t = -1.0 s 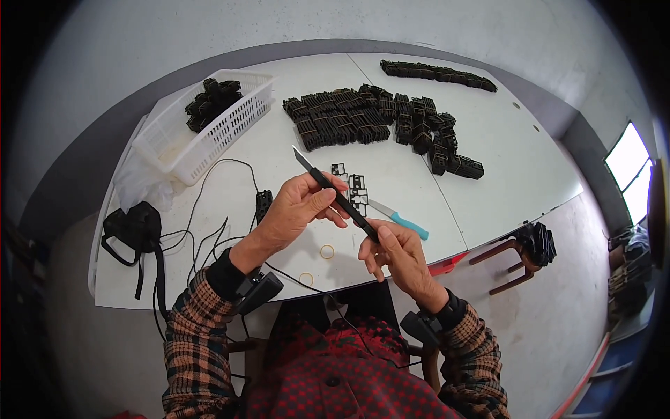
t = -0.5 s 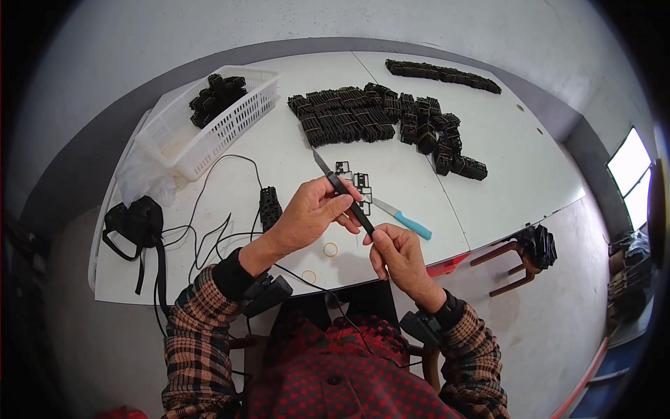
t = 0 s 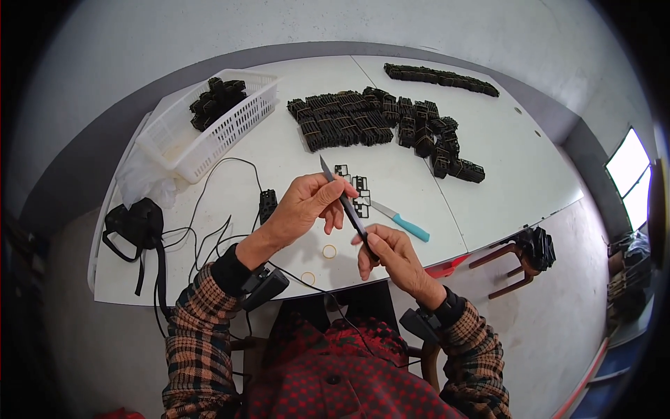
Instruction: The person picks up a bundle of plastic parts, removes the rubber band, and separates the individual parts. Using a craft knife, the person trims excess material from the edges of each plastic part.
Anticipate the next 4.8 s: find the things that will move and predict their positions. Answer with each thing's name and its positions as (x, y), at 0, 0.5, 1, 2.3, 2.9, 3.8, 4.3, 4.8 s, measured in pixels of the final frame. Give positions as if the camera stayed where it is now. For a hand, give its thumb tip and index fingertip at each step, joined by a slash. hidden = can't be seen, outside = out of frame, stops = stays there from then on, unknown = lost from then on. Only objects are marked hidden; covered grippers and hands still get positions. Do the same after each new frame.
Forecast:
left hand: (340, 181)/(352, 197) (353, 194)/(358, 207) (358, 212)/(370, 211) (351, 198)/(362, 207) (354, 204)/(369, 211) (358, 209)/(372, 211) (357, 204)/(371, 210) (355, 205)/(367, 215)
right hand: (370, 233)/(355, 243) (360, 223)/(347, 226) (365, 216)/(355, 234) (366, 227)/(348, 224) (367, 225)/(361, 240) (366, 217)/(360, 237) (368, 225)/(355, 230) (366, 227)/(351, 231)

